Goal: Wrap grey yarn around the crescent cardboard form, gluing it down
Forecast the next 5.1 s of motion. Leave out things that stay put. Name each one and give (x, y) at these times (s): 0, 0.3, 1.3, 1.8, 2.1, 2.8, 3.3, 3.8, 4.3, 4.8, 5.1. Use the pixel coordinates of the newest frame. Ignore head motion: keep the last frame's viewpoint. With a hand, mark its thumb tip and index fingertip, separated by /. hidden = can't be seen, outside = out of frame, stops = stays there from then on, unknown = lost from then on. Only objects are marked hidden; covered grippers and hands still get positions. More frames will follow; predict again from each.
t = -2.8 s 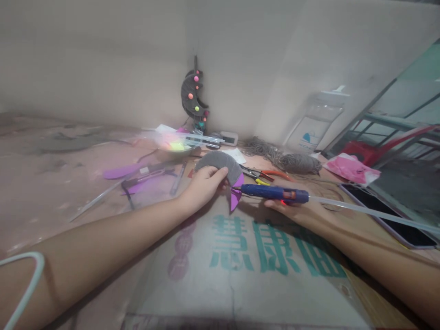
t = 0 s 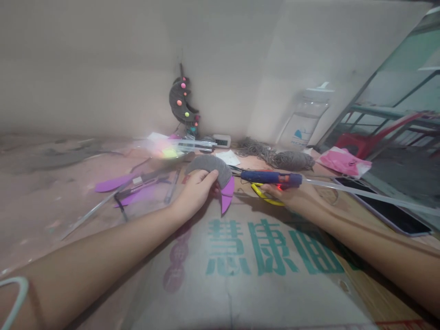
purple crescent form wrapped in grey yarn: (219, 166) (219, 166) (220, 167) (220, 165) (219, 165) (221, 168) (224, 170) (227, 173) (230, 176) stops
dark blue hot glue gun: hidden (272, 178) (243, 147) stops
grey yarn strand: hidden hidden (247, 200) (247, 200) (247, 200) (239, 201) (244, 191) (246, 189) stops
left hand: (219, 171)/(218, 186) (218, 170)/(217, 186) (218, 170)/(217, 186) (219, 170)/(218, 185) (219, 170)/(218, 185) (220, 172)/(218, 189) (223, 176)/(219, 194) (228, 181)/(220, 199) (232, 185)/(222, 202) (233, 186)/(224, 204) (232, 183)/(225, 199)

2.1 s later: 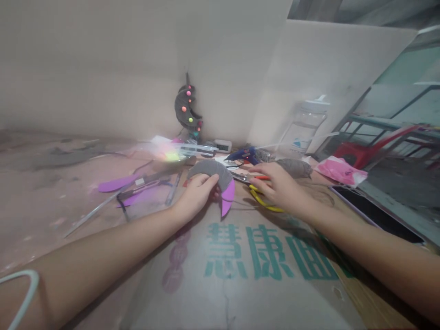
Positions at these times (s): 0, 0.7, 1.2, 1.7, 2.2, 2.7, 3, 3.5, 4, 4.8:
purple crescent form wrapped in grey yarn: (220, 171) (222, 173) (225, 175) (228, 179) (230, 181) (232, 183) (231, 180) stops
grey yarn strand: (245, 204) (238, 206) (244, 197) (246, 194) (247, 194) (247, 194) (247, 194) (251, 190) (245, 194) (242, 196)
left hand: (220, 175)/(219, 189) (221, 177)/(219, 193) (224, 181)/(219, 198) (228, 186)/(220, 203) (232, 189)/(222, 207) (233, 191)/(224, 208) (232, 188)/(225, 203) (229, 181)/(225, 197) (234, 188)/(224, 203) (237, 193)/(224, 207)
right hand: (250, 181)/(248, 173) (244, 198)/(244, 191) (247, 193)/(249, 200) (248, 191)/(249, 197) (249, 191)/(249, 196) (248, 191)/(248, 196) (248, 193)/(247, 199) (257, 188)/(254, 197) (243, 194)/(244, 205) (240, 195)/(244, 203)

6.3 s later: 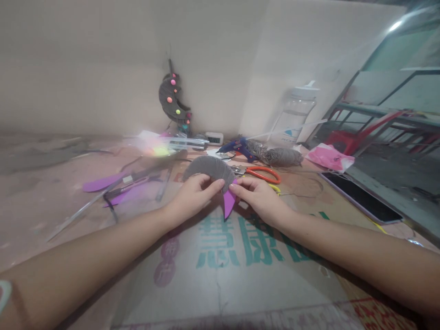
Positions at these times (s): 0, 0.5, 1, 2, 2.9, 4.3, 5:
grey yarn strand: (231, 186) (230, 189) (229, 190) (236, 184) (237, 184) (237, 184) (245, 187)
right hand: (228, 186)/(233, 196) (225, 191)/(233, 197) (225, 192)/(228, 198) (235, 184)/(232, 183) (236, 184)/(234, 192) (238, 182)/(242, 182) (249, 187)/(251, 194)

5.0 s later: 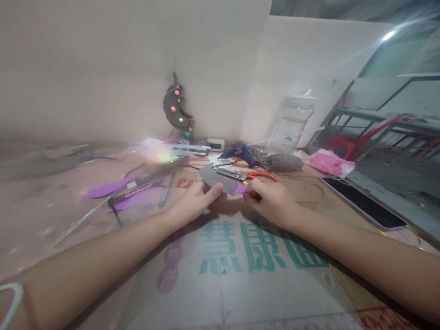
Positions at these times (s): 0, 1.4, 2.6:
purple crescent form wrapped in grey yarn: (217, 181) hidden (205, 171)
dark blue hot glue gun: (237, 151) (237, 151) (256, 143)
grey yarn strand: (246, 192) (223, 260) (225, 261)
right hand: (250, 193)/(252, 200) (251, 187)/(256, 197) (252, 157)/(247, 159)

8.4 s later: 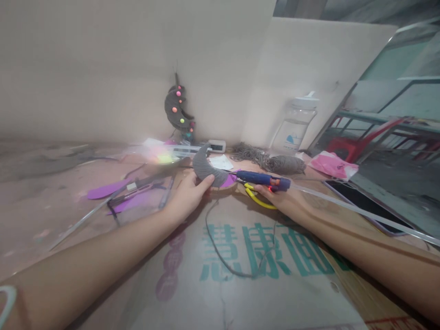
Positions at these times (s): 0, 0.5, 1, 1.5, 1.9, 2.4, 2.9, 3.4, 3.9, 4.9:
purple crescent form wrapped in grey yarn: (206, 171) (209, 173) (211, 172) (211, 174) (203, 170) (199, 169) (216, 174) (220, 179) stops
dark blue hot glue gun: (263, 181) (270, 153) (234, 151) stops
grey yarn strand: (225, 264) (225, 264) (225, 264) (225, 264) (225, 264) (223, 228) (234, 190) (236, 187) (251, 184) (253, 193)
left hand: (215, 176)/(210, 182) (218, 177)/(211, 185) (222, 178)/(212, 186) (220, 178)/(212, 186) (216, 176)/(215, 184) (212, 174)/(210, 181) (222, 189)/(225, 187) (230, 203)/(225, 192) (228, 199)/(224, 189) (226, 201)/(225, 192)
right hand: (254, 185)/(252, 179) (263, 155)/(260, 173) (234, 157)/(234, 159) (243, 157)/(246, 159) (240, 185)/(243, 191) (213, 205)/(210, 209) (233, 187)/(239, 199) (241, 180)/(249, 193) (262, 177)/(264, 187) (255, 193)/(245, 175)

